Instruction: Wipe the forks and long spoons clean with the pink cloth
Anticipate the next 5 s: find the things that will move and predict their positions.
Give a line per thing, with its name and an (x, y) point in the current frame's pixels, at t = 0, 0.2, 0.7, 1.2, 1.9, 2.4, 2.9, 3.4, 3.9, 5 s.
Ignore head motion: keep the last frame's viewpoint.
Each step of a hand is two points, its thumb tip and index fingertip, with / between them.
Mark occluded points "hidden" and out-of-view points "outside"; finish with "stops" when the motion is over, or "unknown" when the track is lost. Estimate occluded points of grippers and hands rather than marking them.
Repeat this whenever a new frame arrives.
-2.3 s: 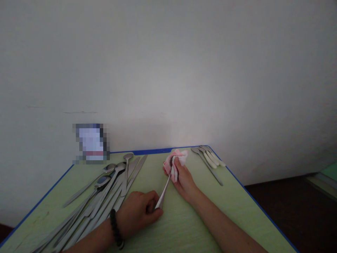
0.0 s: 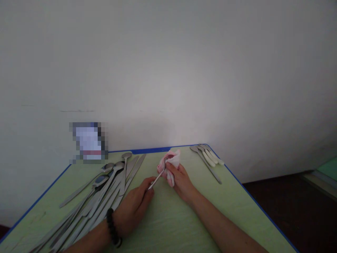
long metal spoon: (158, 177) (157, 180) (157, 186) stops
left hand: (153, 189)/(159, 181) (152, 188)/(156, 174) (154, 198)/(163, 179) (154, 197)/(162, 178) (154, 197)/(162, 180) (153, 195)/(156, 172) (154, 197)/(161, 176) stops
right hand: (166, 162)/(164, 163) (167, 167)/(167, 162) (169, 170)/(167, 165) (166, 162)/(163, 168) (169, 160)/(163, 168) (166, 163)/(163, 167) (165, 163)/(164, 169) (165, 165)/(163, 167) (164, 166)/(163, 167) (173, 156)/(162, 166)

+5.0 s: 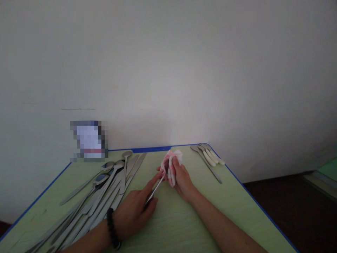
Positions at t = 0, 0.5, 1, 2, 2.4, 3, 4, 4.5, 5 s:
left hand: (156, 197)/(162, 172) (155, 198)/(161, 173) (155, 198)/(161, 173) (155, 198)/(161, 174) (155, 198)/(161, 174) (156, 198)/(162, 174) (156, 196)/(162, 199) (156, 198)/(162, 202) (156, 202)/(163, 206)

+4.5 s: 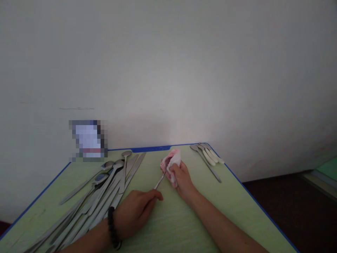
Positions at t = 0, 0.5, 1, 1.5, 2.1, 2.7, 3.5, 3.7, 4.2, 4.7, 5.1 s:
left hand: (156, 198)/(162, 201) (156, 201)/(163, 205) (156, 201)/(163, 205) (156, 205)/(163, 206) (157, 204)/(163, 205) (157, 204)/(163, 205) (157, 203)/(164, 205) (157, 202)/(164, 205) (157, 203)/(164, 205) (158, 200)/(164, 202) (156, 192)/(161, 186)
right hand: (169, 166)/(168, 163) (170, 162)/(166, 162) (169, 158)/(164, 165) (167, 160)/(163, 167) (166, 159)/(162, 166) (168, 158)/(162, 167) (169, 159)/(162, 165) (165, 162)/(161, 167) (164, 169)/(162, 165) (167, 162)/(165, 162) (170, 157)/(168, 158)

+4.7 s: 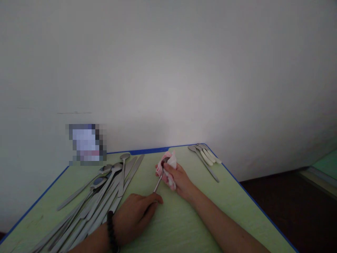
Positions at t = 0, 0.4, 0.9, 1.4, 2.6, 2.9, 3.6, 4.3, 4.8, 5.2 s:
pink and white cloth: (166, 168) (169, 170) (168, 169) (168, 169) (170, 168) (170, 169) (167, 169) (173, 163) (170, 168) (171, 165)
left hand: (156, 202)/(162, 204) (154, 194)/(159, 188) (152, 206)/(158, 187) (152, 208)/(152, 185) (154, 197)/(153, 201) (153, 202)/(149, 208) (157, 200)/(153, 209) (155, 200)/(150, 213) (158, 204)/(155, 212) (146, 191)/(141, 212)
right hand: (164, 164)/(162, 164) (167, 159)/(166, 160) (167, 159)/(163, 162) (166, 159)/(162, 165) (169, 157)/(166, 161) (172, 155)/(167, 160) (166, 160)/(162, 166) (175, 154)/(171, 157) (168, 159)/(165, 164) (169, 158)/(168, 161)

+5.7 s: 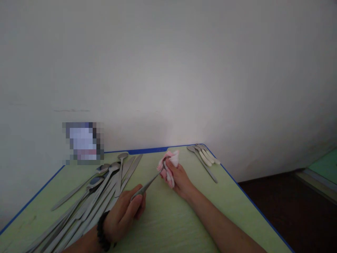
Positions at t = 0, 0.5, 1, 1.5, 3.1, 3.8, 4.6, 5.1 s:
long metal spoon: (151, 182) (154, 183) (156, 184) (156, 184) (140, 181) (138, 193) (139, 181) (153, 175)
pink and white cloth: (168, 166) (167, 168) (166, 168) (169, 164) hidden (161, 200) (162, 173) (173, 161)
left hand: (143, 195)/(141, 212) (150, 198)/(146, 213) (153, 207)/(151, 212) (151, 204)/(148, 213) (136, 179)/(135, 199) (142, 182)/(133, 203) (133, 172)/(132, 189) (143, 184)/(149, 197)
right hand: (166, 158)/(164, 164) (166, 159)/(162, 164) (165, 159)/(162, 166) (172, 155)/(166, 160) unknown

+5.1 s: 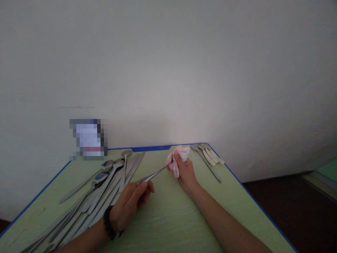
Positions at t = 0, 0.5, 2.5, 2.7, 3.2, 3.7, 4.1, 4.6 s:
long metal spoon: (157, 173) (165, 182) stops
left hand: (148, 181)/(153, 194) (160, 197)/(156, 212) (158, 195)/(148, 210) (158, 192)/(149, 210) stops
right hand: (175, 152)/(171, 160) (175, 152)/(172, 160) (175, 153)/(173, 157) (175, 153)/(173, 160) (175, 152)/(171, 164) (173, 153)/(171, 168) (172, 157)/(173, 165) (172, 156)/(172, 161)

